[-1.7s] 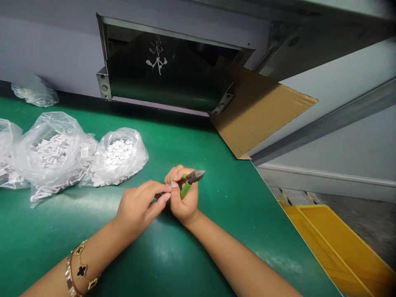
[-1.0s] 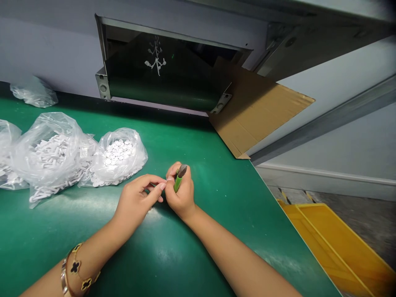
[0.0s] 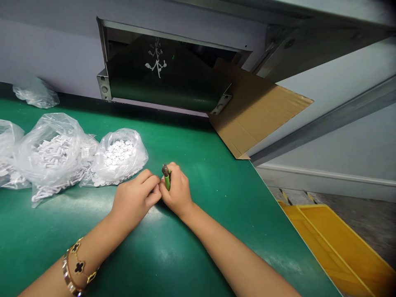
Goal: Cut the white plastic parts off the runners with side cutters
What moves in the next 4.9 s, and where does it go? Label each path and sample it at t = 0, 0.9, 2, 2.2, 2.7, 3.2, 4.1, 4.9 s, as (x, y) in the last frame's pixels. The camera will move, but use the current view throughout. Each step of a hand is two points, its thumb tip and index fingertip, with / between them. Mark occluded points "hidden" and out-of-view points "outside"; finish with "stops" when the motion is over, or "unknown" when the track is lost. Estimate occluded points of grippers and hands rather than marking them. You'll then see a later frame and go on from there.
green-handled side cutters: (166, 176) (172, 172) (177, 170) (177, 169) (176, 169) (167, 177) (175, 168) (170, 172)
left hand: (153, 185)/(153, 191) (157, 183)/(159, 185) (157, 184)/(160, 187) (159, 182)/(160, 185) (159, 185)/(162, 185) (155, 187)/(155, 192) (158, 184)/(160, 186) (155, 186)/(156, 191)

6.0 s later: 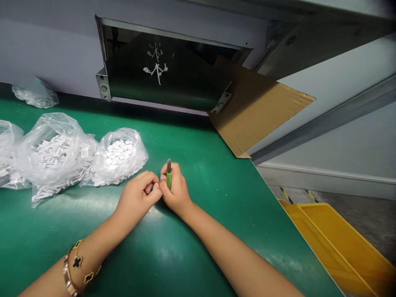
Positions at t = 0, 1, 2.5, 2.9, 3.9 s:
green-handled side cutters: (169, 173) hidden (173, 214) (173, 223) (175, 224)
white plastic runner: (157, 70) hidden (160, 179) (168, 194) (170, 197)
left hand: (156, 186)/(154, 192) (152, 176)/(156, 179) (147, 187)/(140, 202) (156, 194)/(144, 210) (159, 197)/(148, 213)

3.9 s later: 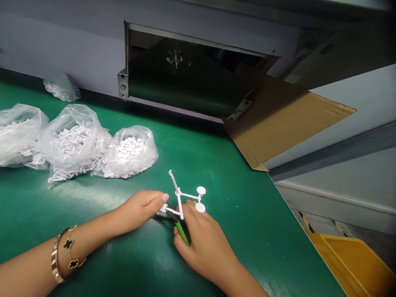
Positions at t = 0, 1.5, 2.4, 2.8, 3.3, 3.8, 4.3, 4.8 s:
green-handled side cutters: (180, 226) (189, 226) (182, 233) (181, 230) (178, 229) (178, 229) (196, 225) (196, 222)
white plastic runner: (180, 196) (174, 188) stops
left hand: (167, 195)/(154, 210) (175, 207)/(172, 228) (169, 203)/(155, 220) (169, 204)/(155, 218) (168, 202)/(155, 219) (170, 203)/(156, 219) (174, 202)/(158, 220) (175, 213)/(159, 229)
right hand: (181, 227)/(177, 219) (175, 219)/(175, 224) (183, 234)/(181, 230) (184, 231)/(182, 230) (183, 230)/(181, 232) (184, 232)/(183, 234) (186, 220)/(185, 224) (181, 214)/(188, 221)

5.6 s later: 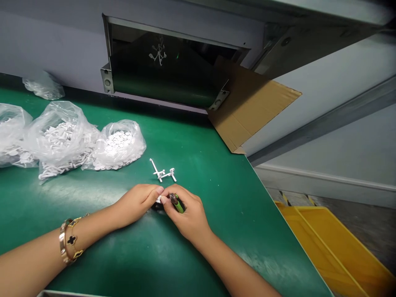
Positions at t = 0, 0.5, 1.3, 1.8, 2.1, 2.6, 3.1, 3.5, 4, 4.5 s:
green-handled side cutters: (176, 203) (189, 190) (184, 192) (166, 203) (166, 205) (168, 205) (167, 204) (167, 204) (167, 205) (167, 200)
white plastic runner: (161, 174) (161, 174) (158, 208) (154, 211) (156, 214) (157, 215) (158, 214) (158, 214) (156, 214) (150, 205)
small white plastic parts: (159, 199) (158, 195) hidden hidden hidden hidden hidden hidden hidden (153, 187)
left hand: (162, 187)/(155, 204) (161, 183)/(152, 200) (158, 181)/(150, 197) (152, 178)/(146, 194) (154, 179)/(148, 197) (154, 180)/(148, 197) (154, 180)/(147, 196) (153, 180)/(146, 196) (155, 181)/(148, 196) (154, 176)/(148, 193)
right hand: (163, 197)/(163, 201) (175, 184)/(172, 179) (171, 192)/(166, 189) (162, 204)/(167, 204) (162, 204)/(167, 205) (164, 204)/(170, 205) (163, 204)/(170, 204) (163, 205)/(170, 205) (166, 206)/(168, 206) (168, 202)/(170, 203)

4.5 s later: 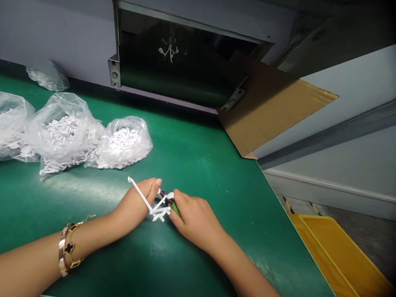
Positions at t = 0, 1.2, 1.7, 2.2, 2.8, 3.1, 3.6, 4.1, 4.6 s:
green-handled side cutters: (173, 205) (188, 210) (194, 196) (211, 189) (172, 210) (173, 209) (173, 211) (171, 207) (178, 202)
white plastic runner: (154, 209) (176, 221) (186, 221) (169, 174) (170, 179) (171, 179) (171, 182) (176, 186) (167, 180)
small white plastic parts: (159, 191) (148, 176) (156, 192) hidden hidden hidden hidden (158, 194) (162, 199)
left hand: (160, 179)/(153, 196) (148, 170)/(145, 182) (161, 183)/(165, 190) (157, 180)/(153, 196) (159, 182)/(156, 201) (160, 184)/(155, 202) (161, 186)/(155, 208) (159, 185)/(153, 206) (164, 188)/(157, 206)
right hand: (173, 206)/(175, 208) (173, 213)/(177, 217) (180, 201)/(184, 206) (197, 187)/(193, 187) (169, 210)/(174, 207) (170, 209)/(173, 209) (175, 210)/(176, 211) (176, 210)/(176, 212) (170, 201)/(169, 201)

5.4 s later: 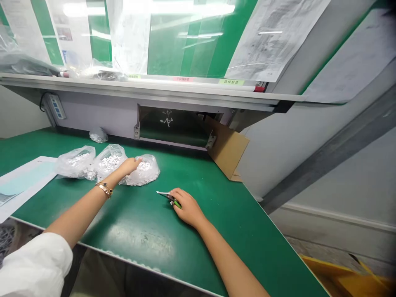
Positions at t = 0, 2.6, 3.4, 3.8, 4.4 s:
green-handled side cutters: (175, 201) (157, 185) (166, 155) (170, 145) (173, 197)
white plastic runner: (166, 121) (166, 121) (166, 121) (171, 133) (166, 180)
left hand: (143, 159)/(140, 163) (112, 184)/(116, 185) (168, 193)/(169, 195) (163, 186)/(165, 190) (158, 182)/(156, 186)
right hand: (177, 204)/(167, 198) (150, 184)/(151, 187) (164, 132)/(166, 131) (170, 148)/(168, 140) (179, 197)/(168, 187)

